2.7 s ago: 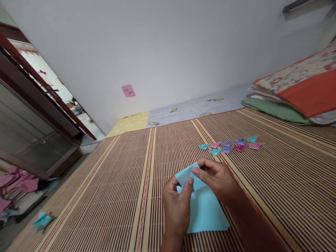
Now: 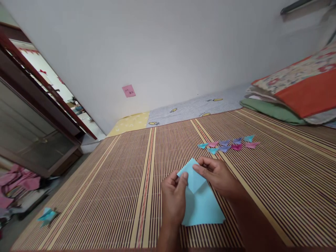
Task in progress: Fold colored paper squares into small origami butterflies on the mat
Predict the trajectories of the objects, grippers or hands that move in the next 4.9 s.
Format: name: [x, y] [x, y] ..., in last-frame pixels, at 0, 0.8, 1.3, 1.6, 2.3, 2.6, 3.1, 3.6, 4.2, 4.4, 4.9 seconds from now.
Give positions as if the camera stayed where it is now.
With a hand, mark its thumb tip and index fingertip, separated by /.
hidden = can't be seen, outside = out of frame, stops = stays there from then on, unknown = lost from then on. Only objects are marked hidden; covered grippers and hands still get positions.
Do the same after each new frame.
folded light blue paper: [193, 176] outside outside outside outside hidden hidden hidden hidden hidden hidden
left hand: [188, 171]/[189, 182] outside/[198, 246] outside outside outside unknown
right hand: [192, 166]/[198, 174] outside outside outside outside outside outside outside outside outside unknown

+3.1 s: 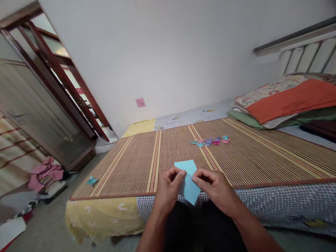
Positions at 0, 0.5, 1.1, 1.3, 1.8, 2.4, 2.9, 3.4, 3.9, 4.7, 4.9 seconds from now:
folded light blue paper: [191, 188] [190, 190] [194, 180] [194, 180] [197, 182] [193, 181] [191, 187] [185, 181] [187, 182] [188, 183] [186, 177]
left hand: [189, 171]/[187, 180] [188, 171]/[184, 179] [190, 176]/[187, 184] [192, 177]/[189, 185] [185, 175]/[191, 185] [186, 177]/[184, 163] [190, 192]/[192, 177] [190, 183]/[187, 170] [192, 181]/[188, 173] [196, 186]/[191, 175] [191, 181]/[177, 158]
right hand: [192, 176]/[195, 185] [192, 175]/[195, 184] [196, 167]/[199, 178] [194, 169]/[196, 177] [196, 169]/[197, 178] [194, 169]/[198, 179] [191, 169]/[195, 180] [190, 172]/[196, 182] [192, 170]/[193, 181] stops

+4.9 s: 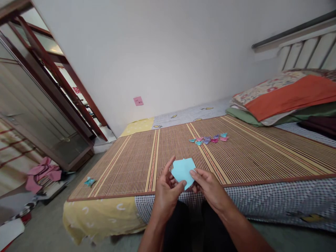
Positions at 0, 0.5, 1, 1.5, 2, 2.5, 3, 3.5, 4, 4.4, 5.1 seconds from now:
folded light blue paper: [184, 176] [187, 177] [191, 173] [197, 178] [191, 188] [185, 182] [186, 182] [187, 183] [187, 182] [188, 182] [189, 185]
left hand: [189, 180]/[175, 157] [192, 185]/[184, 166] [193, 180]/[191, 186] [182, 177]/[178, 159] [183, 181]/[189, 176] [170, 169]/[184, 172] [175, 182]/[183, 174] [181, 188]/[185, 174] [179, 184]/[185, 173] [180, 181]/[186, 174] [186, 186]/[186, 174]
right hand: [189, 170]/[191, 182] [188, 165]/[193, 173] [195, 162]/[196, 170] [194, 160]/[198, 170] [188, 167]/[186, 170] [195, 181]/[188, 171] [193, 180]/[190, 174] [194, 178]/[190, 175] [194, 178]/[190, 175] [194, 182]/[191, 176] [193, 180]/[190, 178]

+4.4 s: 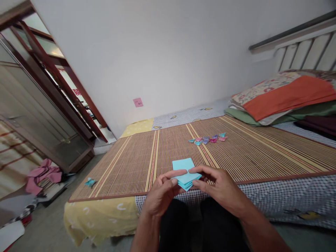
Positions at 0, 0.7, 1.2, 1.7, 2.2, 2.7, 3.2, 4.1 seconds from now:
folded light blue paper: [186, 181] [188, 183] [185, 183] [188, 183] [189, 184] [189, 183] [190, 184] [190, 187]
left hand: [178, 179]/[184, 172] [185, 184]/[185, 172] [187, 186]/[184, 175] [189, 188]/[188, 179] [191, 187]/[190, 178] [190, 181]/[189, 181] [191, 180]/[189, 188] [193, 180]/[188, 187]
right hand: [192, 180]/[189, 175] [191, 178]/[188, 177] [192, 183]/[189, 178] [193, 183]/[191, 182] [195, 184]/[188, 182] [194, 178]/[197, 183] [195, 176]/[198, 184] [196, 181]/[204, 189]

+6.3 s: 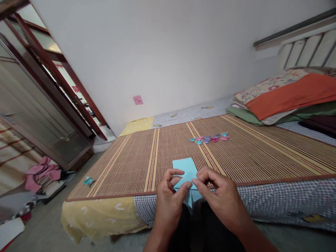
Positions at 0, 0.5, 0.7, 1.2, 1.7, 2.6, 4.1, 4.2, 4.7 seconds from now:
folded light blue paper: [190, 189] [190, 189] [190, 189] [190, 189] [192, 189] [201, 190] [194, 188] [194, 189] [193, 191]
left hand: [192, 181]/[183, 176] [193, 180]/[184, 172] [193, 180]/[185, 173] [193, 180]/[185, 170] [193, 182]/[187, 169] [189, 182]/[192, 198] [197, 184]/[194, 197] [197, 184]/[196, 197] [192, 184]/[190, 191]
right hand: [195, 177]/[202, 190] [195, 177]/[203, 190] [195, 177]/[203, 190] [194, 177]/[201, 189] [193, 176]/[194, 185] [198, 173]/[201, 183] [199, 188]/[204, 193] [199, 189]/[204, 193] [210, 175]/[213, 177]

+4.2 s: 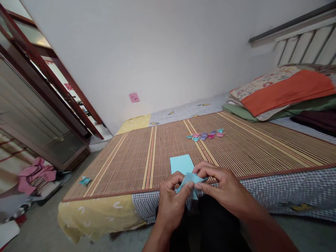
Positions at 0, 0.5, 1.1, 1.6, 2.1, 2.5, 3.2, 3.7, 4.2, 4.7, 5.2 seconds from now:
folded light blue paper: [191, 184] [190, 186] [193, 189] [192, 190] [191, 189] [194, 193] [195, 194] [192, 190] [192, 188] [189, 193] [191, 205]
left hand: [194, 180]/[193, 192] [189, 179]/[187, 186] [193, 182]/[191, 186] [193, 181]/[192, 184] [195, 184]/[193, 185] [201, 191]/[198, 190] [193, 186]/[199, 189] [197, 188]/[192, 186] [187, 180]/[188, 186] [195, 189]/[191, 190] [190, 200]/[193, 197]
right hand: [196, 185]/[200, 188] [206, 171]/[209, 172] [191, 184]/[199, 191] [193, 184]/[200, 192] [192, 183]/[199, 190] [192, 179]/[199, 187] [191, 176]/[198, 184] [189, 173]/[196, 182] [190, 171]/[197, 180] [186, 175]/[193, 184] [198, 186]/[184, 179]

